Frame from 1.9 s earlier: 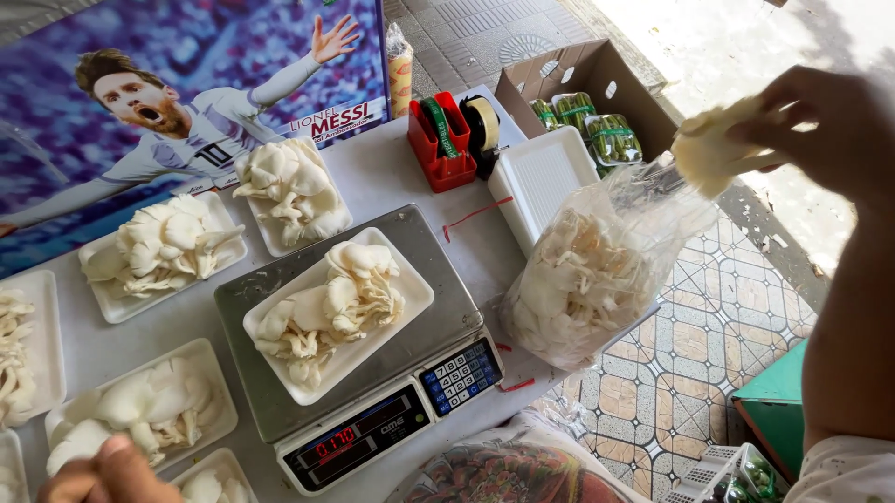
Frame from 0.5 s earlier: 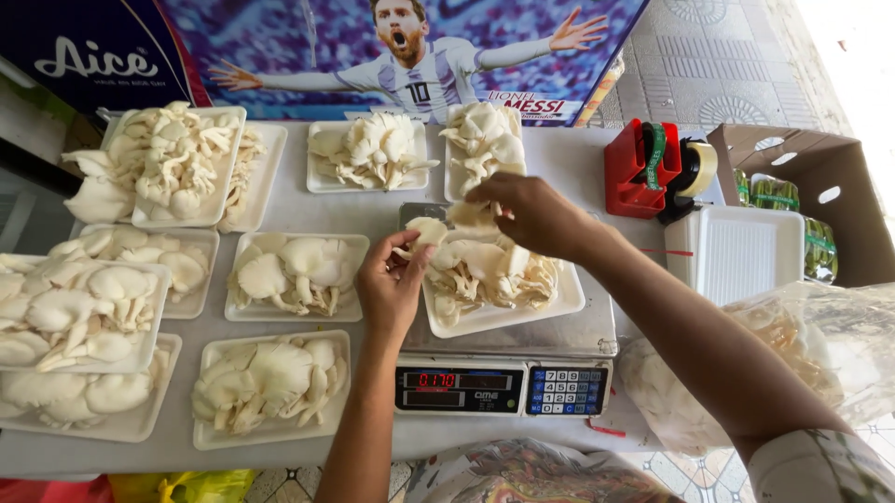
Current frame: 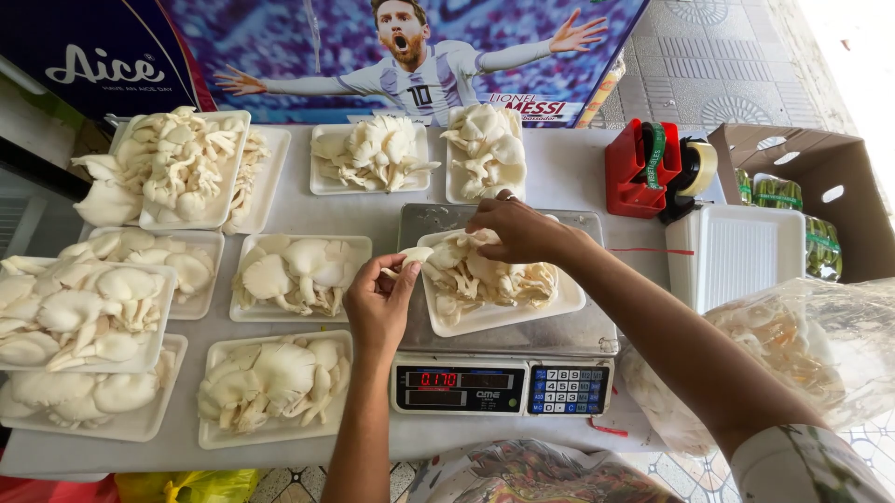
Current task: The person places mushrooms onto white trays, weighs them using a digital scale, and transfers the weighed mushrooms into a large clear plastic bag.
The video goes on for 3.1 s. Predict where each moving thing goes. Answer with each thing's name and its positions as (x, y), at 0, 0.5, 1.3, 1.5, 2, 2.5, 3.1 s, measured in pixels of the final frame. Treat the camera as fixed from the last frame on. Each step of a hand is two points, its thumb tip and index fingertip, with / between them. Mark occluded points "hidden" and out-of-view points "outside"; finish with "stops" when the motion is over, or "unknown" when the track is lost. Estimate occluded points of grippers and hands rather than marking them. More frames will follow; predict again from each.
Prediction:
small oyster mushroom: (414, 257) (420, 253) (475, 226) (490, 219) (487, 236) hidden hidden
left hand: (415, 266)/(403, 263) (420, 264)/(410, 257) (494, 257)/(496, 252) (487, 244)/(488, 239) (479, 252)/(482, 251) (485, 261)/(492, 263) (448, 274)/(442, 248)
right hand: (480, 253)/(465, 235) (485, 257)/(464, 248) (550, 239)/(536, 224) (600, 252)/(590, 235) (558, 303)/(558, 275) (553, 299)/(553, 280) (622, 280)/(620, 263)

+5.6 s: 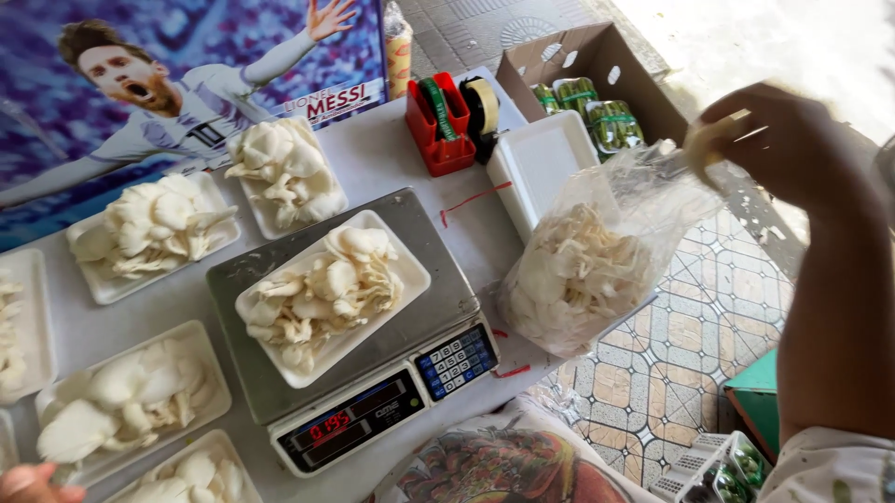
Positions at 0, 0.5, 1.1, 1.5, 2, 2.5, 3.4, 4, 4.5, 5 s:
white foam tray of oyster mushrooms: (333, 298) (333, 298) (333, 298) (333, 298) (333, 298) (333, 298) (333, 298) (351, 287) (320, 318) (139, 501)
oyster mushroom cap: (708, 145) (339, 253) (282, 233) (295, 260) hidden hidden hidden hidden hidden hidden
right hand: (708, 144)/(705, 124) (362, 259)/(326, 212) (343, 237)/(337, 216) (371, 254)/(358, 226) (381, 251)/(375, 224) (381, 229)/(382, 204) (442, 207)/(437, 209) (421, 246)/(414, 244) (404, 282)/(399, 272) (250, 428)/(248, 414)

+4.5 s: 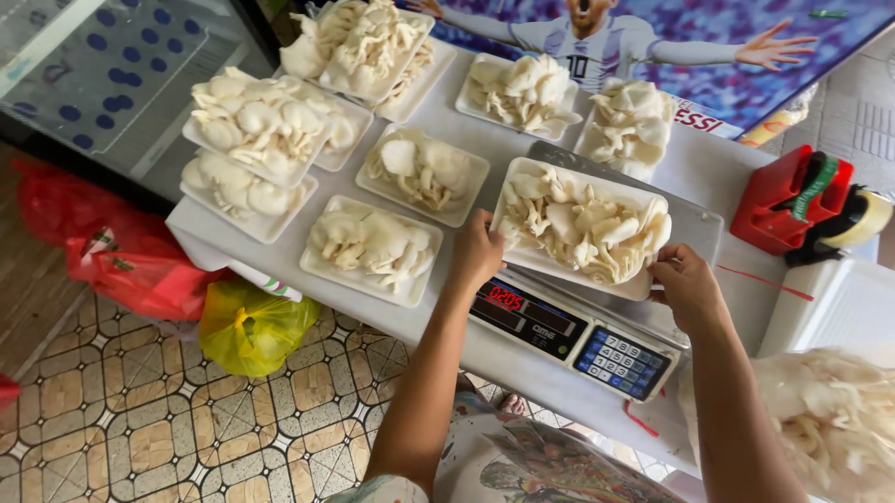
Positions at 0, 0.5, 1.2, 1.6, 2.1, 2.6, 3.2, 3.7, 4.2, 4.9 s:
white foam tray of oyster mushrooms: (579, 228) (401, 215) (334, 207) (385, 185) (429, 115) (391, 33) outside outside outside (381, 16)
white foam tray of oyster mushrooms: (519, 95) (519, 95) (519, 95) (519, 95) (519, 95) (519, 95) (519, 95) (517, 97) (490, 99) (490, 93)
left hand: (495, 236)/(497, 227) (318, 234)/(321, 219) (260, 214)/(264, 199) (311, 185)/(316, 172) (358, 135)/(362, 117) (326, 57)/(333, 30) (266, 37)/(256, 8) (248, 43)/(235, 14) (303, 53)/(286, 31) (363, 81)/(346, 61)
right hand: (649, 267)/(650, 258) (476, 243)/(478, 236) (399, 242)/(404, 243) (444, 226)/(446, 230) (494, 136)/(496, 138) (475, 44)/(477, 43) (408, 87)/(410, 98) (460, 126)/(464, 129) (427, 123)/(432, 128) (712, 146)/(711, 144)

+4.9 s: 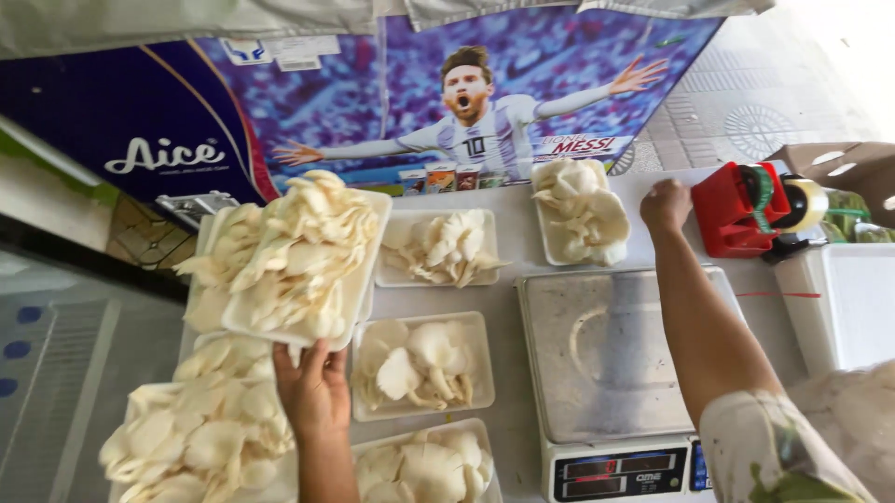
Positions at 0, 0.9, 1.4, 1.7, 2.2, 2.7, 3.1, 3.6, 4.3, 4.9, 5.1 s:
white foam tray of oyster mushrooms: (308, 261) (303, 279) (317, 274) (327, 272) (355, 291) (389, 335) (376, 358) (372, 366) (364, 367) stops
white foam tray of oyster mushrooms: (579, 212) (587, 213) (568, 226) stops
left hand: (325, 342)/(288, 324) (324, 359)/(279, 333) (335, 351)/(290, 323) (344, 349)/(305, 324) (376, 363)/(338, 354) (410, 414)/(374, 397) (401, 439)/(366, 427) (394, 446)/(363, 430) (368, 461)/(340, 437) (388, 466)/(344, 447) (625, 397)/(627, 400)
right hand: (657, 197)/(653, 194) (619, 189)/(600, 189) (575, 191)/(559, 198) (566, 187)/(555, 186) (512, 223)/(503, 214) (445, 314)/(446, 297) (429, 339)/(429, 317) (427, 348)/(426, 327) (530, 335)/(525, 308) outside outside

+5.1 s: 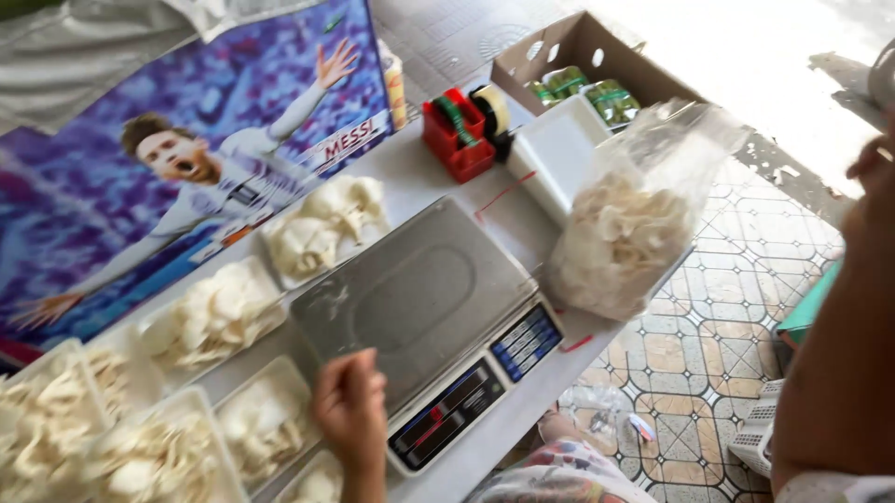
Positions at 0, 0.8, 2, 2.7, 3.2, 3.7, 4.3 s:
white foam tray: (562, 151) (559, 128) (399, 312) stops
small oyster mushroom cluster: hidden hidden hidden (678, 65) (392, 306) (412, 301) (412, 301)
left hand: (360, 359)/(364, 360) (524, 197)/(526, 192) (336, 332)/(296, 344) (359, 341)/(327, 337) (355, 392)/(329, 393) (384, 330)/(360, 320) (404, 336)/(384, 328)
right hand: (871, 151)/(893, 104) (614, 129)/(610, 120) (641, 139)/(613, 146) (710, 68)/(703, 46) (419, 325)/(409, 311) (676, 131)/(673, 139) (651, 191)/(643, 202)

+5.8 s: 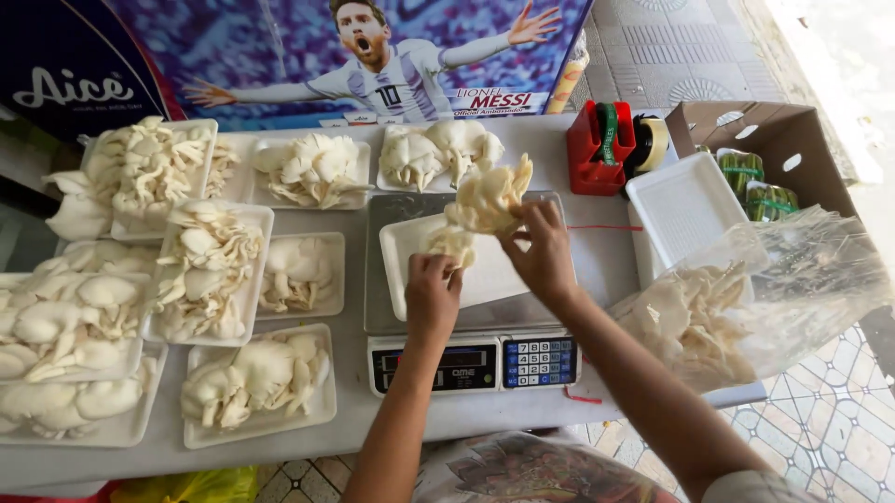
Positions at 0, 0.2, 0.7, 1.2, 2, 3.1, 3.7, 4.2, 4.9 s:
small oyster mushroom cluster: (447, 247) (421, 254) (419, 256) (418, 254) (416, 253) (422, 254) (414, 253) (414, 253) (423, 258)
large oyster mushroom cluster: (491, 197) (476, 232) (485, 235) (462, 234) (459, 234) (485, 237) (492, 240) (500, 244) (487, 251)
left hand: (459, 271)/(454, 264) (442, 280)/(434, 276) (440, 285)/(435, 275) (440, 286)/(434, 277) (441, 282)/(435, 272) (442, 281)/(434, 273) (483, 261)/(473, 210) (488, 256)/(479, 237) (414, 261)/(406, 242)
right hand: (500, 231)/(511, 210) (481, 260)/(489, 246) (483, 271)/(493, 252) (471, 281)/(460, 279) (482, 263)/(467, 231) (478, 281)/(479, 272) (493, 282)/(499, 268) (517, 289)/(512, 281) (497, 289)/(511, 271)

